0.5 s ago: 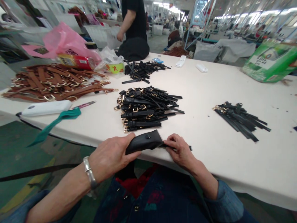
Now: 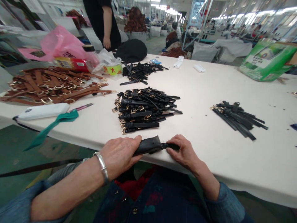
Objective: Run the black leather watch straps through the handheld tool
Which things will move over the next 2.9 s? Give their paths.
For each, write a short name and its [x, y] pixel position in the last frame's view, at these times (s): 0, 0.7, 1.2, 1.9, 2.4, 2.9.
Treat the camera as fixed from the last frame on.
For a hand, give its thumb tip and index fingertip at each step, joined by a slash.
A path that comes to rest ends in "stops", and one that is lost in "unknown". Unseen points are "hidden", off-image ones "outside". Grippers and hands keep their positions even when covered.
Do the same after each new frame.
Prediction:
black handheld electric trimmer: [146, 146] [152, 143] [150, 142] [143, 138] [155, 143] [155, 144]
black leather strap with buckle: [172, 146] [173, 145] [172, 145] [169, 149] [176, 149] [176, 151]
left hand: [142, 153]/[138, 147] [146, 149]/[144, 142] [145, 150]/[142, 141] [138, 147]/[133, 142] [149, 151]/[146, 144] [150, 150]/[146, 144]
right hand: [170, 149]/[167, 144] [171, 149]/[167, 144] [171, 146]/[166, 145] [170, 150]/[168, 150] stops

